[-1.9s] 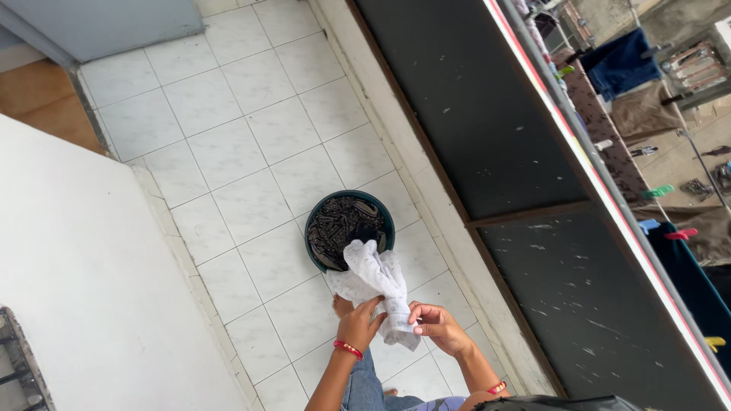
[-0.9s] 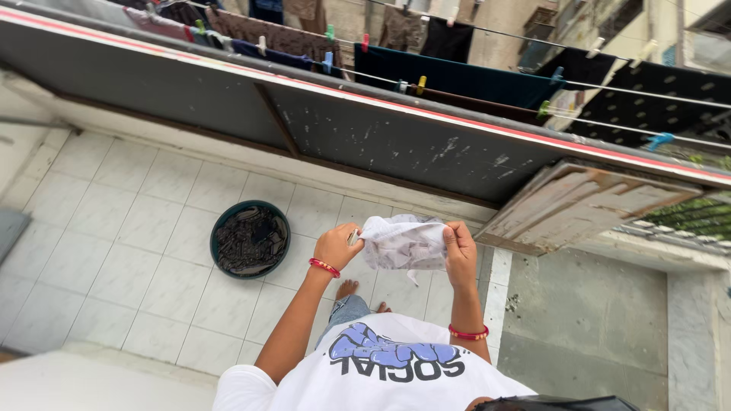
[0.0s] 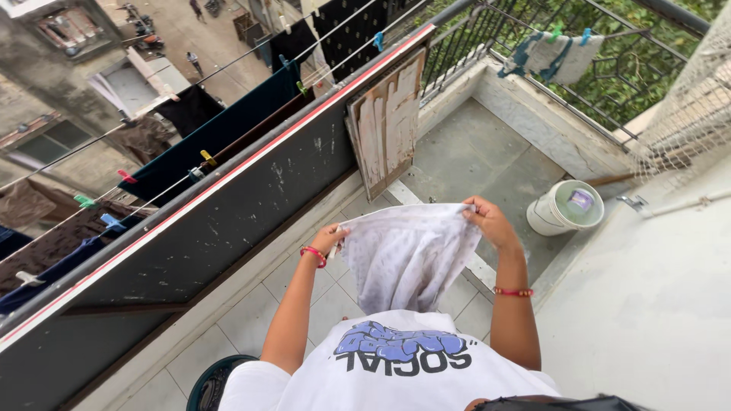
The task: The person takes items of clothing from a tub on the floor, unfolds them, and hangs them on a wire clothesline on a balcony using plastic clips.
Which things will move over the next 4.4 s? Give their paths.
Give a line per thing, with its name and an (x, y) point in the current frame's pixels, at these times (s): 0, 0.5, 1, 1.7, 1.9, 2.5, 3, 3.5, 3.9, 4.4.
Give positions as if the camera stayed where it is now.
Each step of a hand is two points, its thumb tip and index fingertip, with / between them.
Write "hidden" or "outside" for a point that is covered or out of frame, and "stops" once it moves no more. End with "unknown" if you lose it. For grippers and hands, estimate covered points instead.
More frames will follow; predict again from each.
white patterned garment: (408, 253) (554, 123) (464, 265) (495, 147) (514, 97) (531, 41) outside outside outside (362, 13)
white plastic clip: (335, 248) (375, 230) (415, 214) (492, 106) (480, 99) hidden hidden hidden hidden hidden
left hand: (352, 230)/(349, 236) (468, 190)/(467, 186) (422, 220)/(417, 218) (507, 113)/(505, 113) (500, 115)/(496, 89) (521, 96)/(508, 70) outside outside outside (364, 13)/outside
right hand: (464, 215)/(461, 211) (599, 231)/(599, 220) (530, 238)/(528, 235) (512, 125)/(506, 116) (541, 78)/(539, 67) outside outside outside outside outside

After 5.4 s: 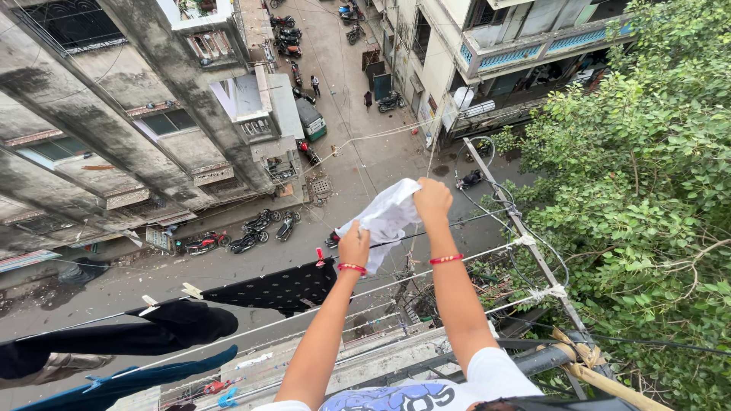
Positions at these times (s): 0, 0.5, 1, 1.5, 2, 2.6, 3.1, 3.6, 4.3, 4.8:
white patterned garment: (384, 219) (381, 250) (401, 237) (419, 248) (401, 268) (359, 262) (364, 257) (370, 264) (354, 259) (394, 255)
black plastic clip: hidden hidden hidden hidden hidden hidden hidden (411, 302) (450, 242) (474, 206)
white plastic clip: hidden hidden (331, 220) (352, 286) (346, 304) (352, 284) (363, 287) (348, 288) (318, 313) (330, 261)
left hand: (365, 229)/(361, 225) (340, 211)/(336, 208) (334, 217)/(332, 214) (365, 267)/(363, 270) (363, 285)/(362, 288) (356, 260)/(357, 267) (360, 260)/(360, 276) (354, 259)/(354, 263) (326, 273)/(337, 274) (334, 261)/(337, 265)
right hand: (421, 188)/(420, 182) (436, 195)/(433, 196) (472, 198)/(478, 191) (475, 250)/(474, 242) (455, 241)/(461, 236) (366, 301)/(364, 284) (355, 294)/(369, 285) (409, 303)/(404, 290) (370, 247)/(380, 247) (456, 205)/(459, 200)

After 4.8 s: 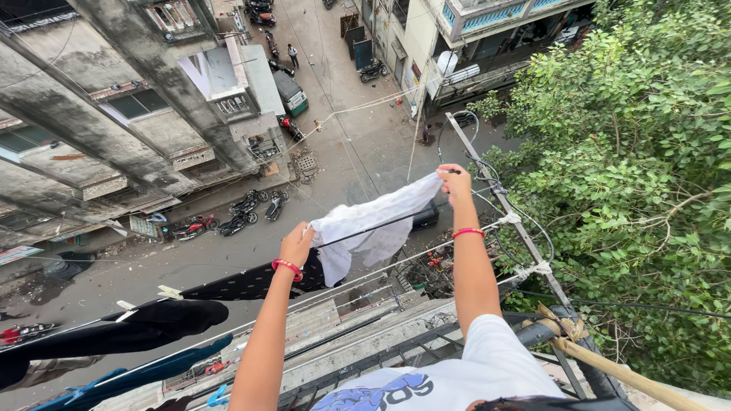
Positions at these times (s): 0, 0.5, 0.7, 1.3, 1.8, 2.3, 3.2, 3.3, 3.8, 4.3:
white patterned garment: (371, 223) (419, 235) (436, 237) (441, 230) (424, 238) (429, 240) (405, 244) (403, 244) (413, 245) (417, 234)
black plastic clip: (452, 171) (481, 220) (485, 221) (490, 219) (498, 208) (486, 211) (482, 206) stops
left hand: (310, 230)/(314, 234) (370, 247)/(372, 243) (415, 242)/(414, 238) (441, 240)/(440, 235) (438, 241)/(438, 236) (439, 241)/(440, 237) (354, 252)/(349, 245) (352, 254)/(348, 245) (347, 255)/(347, 250) (357, 243)/(350, 243)
right hand: (435, 170)/(439, 165) (469, 219)/(473, 213) (471, 221)/(477, 214) (476, 225)/(481, 218) (481, 212)/(487, 203) (478, 218)/(479, 209) (465, 221)/(461, 199) (435, 235)/(430, 217) (388, 255)/(384, 247) (351, 263)/(352, 259)

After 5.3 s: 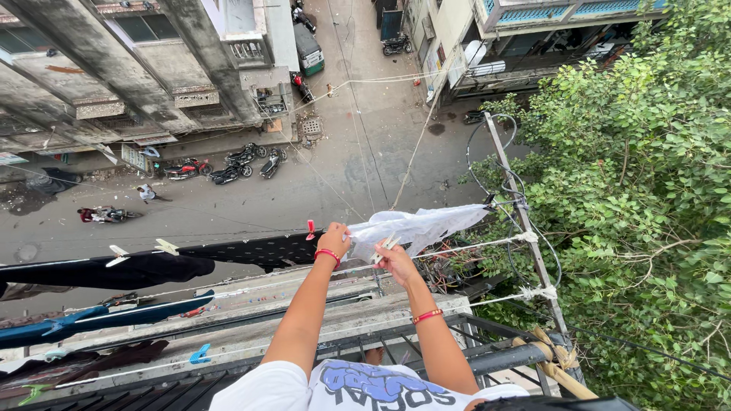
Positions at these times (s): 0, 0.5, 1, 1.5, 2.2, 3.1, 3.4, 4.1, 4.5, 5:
white patterned garment: (416, 228) (415, 232) (416, 232) (416, 232) (415, 228) (418, 228) (404, 233) (377, 248) (376, 249) (389, 249)
white plastic clip: (385, 249) (371, 249) (358, 225) (353, 225) (346, 221) (352, 218) (389, 230) stops
left hand: (350, 236)/(348, 233) (354, 234)/(342, 232) (350, 231)/(348, 227) (348, 234)/(345, 229) (342, 242)/(348, 233) (344, 252)/(345, 241) (349, 252)/(350, 246) (450, 232)/(452, 219) (445, 219)/(445, 217) (455, 230)/(455, 227)
right hand: (375, 247)/(376, 247) (377, 236)/(379, 236) (365, 228)/(366, 218) (360, 225)/(363, 218) (353, 220)/(356, 215) (351, 232)/(350, 221) (429, 206)/(429, 184) (470, 225)/(471, 211) (475, 206)/(475, 197) (471, 194)/(465, 193)

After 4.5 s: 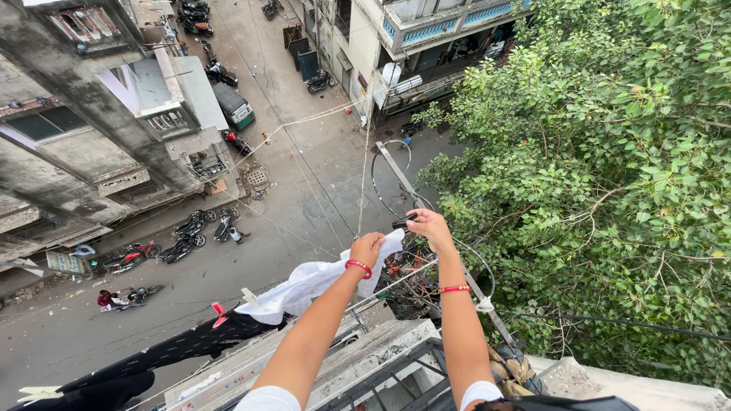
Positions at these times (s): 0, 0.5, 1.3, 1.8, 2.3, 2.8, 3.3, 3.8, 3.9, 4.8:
white patterned garment: (318, 281) (327, 280) (328, 267) (323, 271) (330, 266) (330, 266) (324, 261) (319, 270) stops
black plastic clip: (403, 221) (397, 218) (416, 222) (410, 225) (411, 227) (412, 225) (407, 229) (409, 232) (409, 232) (410, 175)
left hand: (383, 239)/(384, 236) (393, 248)/(394, 245) (405, 269)/(402, 242) (404, 266)/(402, 242) (396, 276)/(396, 248) (363, 295)/(363, 275) (401, 261)/(401, 236) (387, 275)/(384, 252) (367, 294)/(364, 272) (290, 285)/(285, 271)
right hand: (408, 222)/(407, 213) (402, 211)/(397, 211) (418, 231)/(421, 219) (408, 234)/(412, 223) (415, 233)/(409, 211) (415, 230)/(413, 217) (412, 235)/(412, 223) (411, 232)/(409, 214) (414, 231)/(408, 214) (421, 256)/(432, 241)

